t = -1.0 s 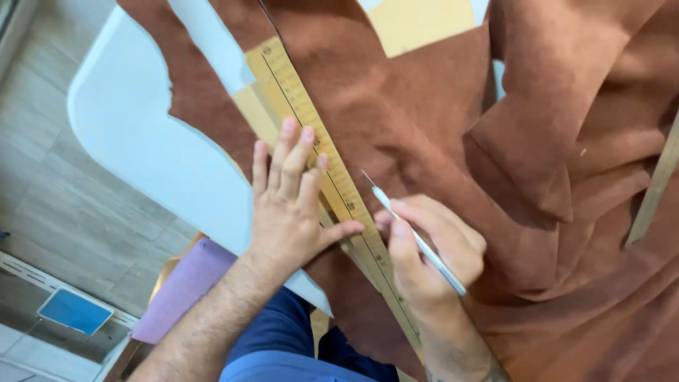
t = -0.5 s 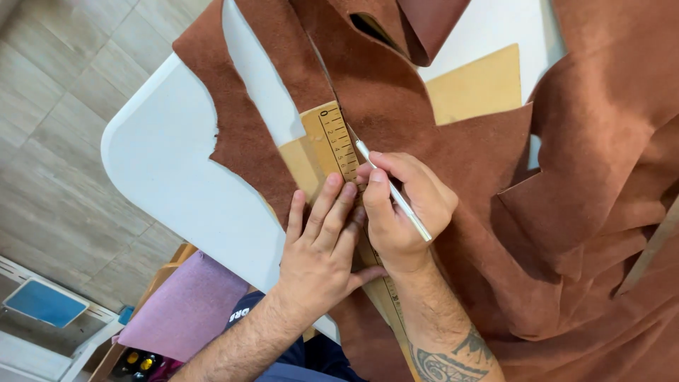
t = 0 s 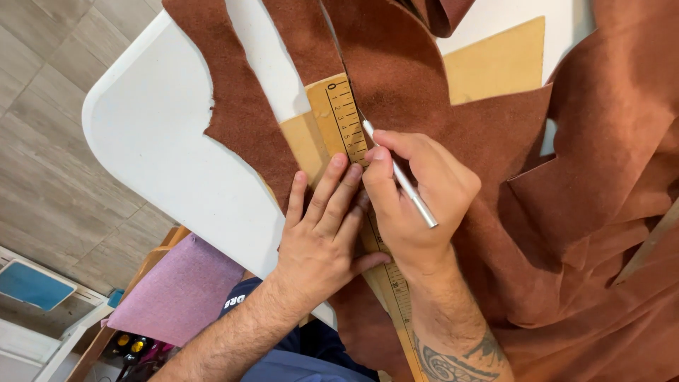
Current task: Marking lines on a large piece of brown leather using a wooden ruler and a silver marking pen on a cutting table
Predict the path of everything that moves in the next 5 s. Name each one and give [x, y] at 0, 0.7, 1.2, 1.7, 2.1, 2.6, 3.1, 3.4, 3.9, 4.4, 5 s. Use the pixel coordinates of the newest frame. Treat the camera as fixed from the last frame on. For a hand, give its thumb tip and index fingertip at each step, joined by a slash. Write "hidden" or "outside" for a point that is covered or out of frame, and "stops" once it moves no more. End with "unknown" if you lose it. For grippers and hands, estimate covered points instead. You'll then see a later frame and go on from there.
silver marking pen: [399, 173] [419, 250] [431, 300] [440, 338] [444, 354] [479, 352] [412, 181] [405, 177] [397, 176] [412, 222] [427, 287]
left hand: [398, 253]/[370, 191] [397, 252]/[367, 194] [407, 260]/[362, 196] [407, 269]/[360, 193] [401, 262]/[351, 192] [404, 270]/[360, 197] [400, 260]/[368, 187] [397, 253]/[368, 191] [398, 250]/[369, 191] [395, 250]/[368, 190] [402, 259]/[363, 193]
right hand: [386, 146]/[376, 139] [405, 227]/[397, 221] [418, 279]/[413, 272] [429, 319]/[425, 314] [434, 335]/[430, 331] [472, 333]/[463, 320] [401, 159]/[391, 148] [394, 157]/[383, 145] [383, 151]/[376, 142] [398, 196]/[387, 191] [415, 264]/[409, 259]

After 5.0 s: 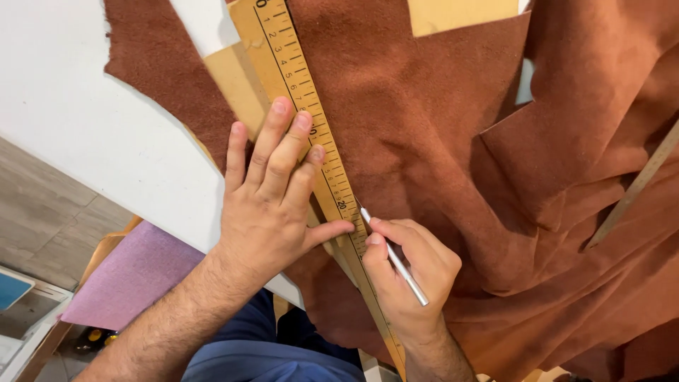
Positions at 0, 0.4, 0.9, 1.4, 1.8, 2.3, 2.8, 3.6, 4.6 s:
silver marking pen: [393, 256] [405, 295] [416, 325] [421, 331] [420, 345] [437, 323] [377, 137] [369, 154] [409, 287]
right hand: [379, 231]/[371, 224] [393, 276]/[389, 269] [407, 307]/[401, 300] [411, 314]/[407, 306] [413, 338]/[414, 322] [422, 307]/[421, 292] [360, 103]/[348, 97] [350, 117]/[340, 117] [395, 263]/[393, 258]

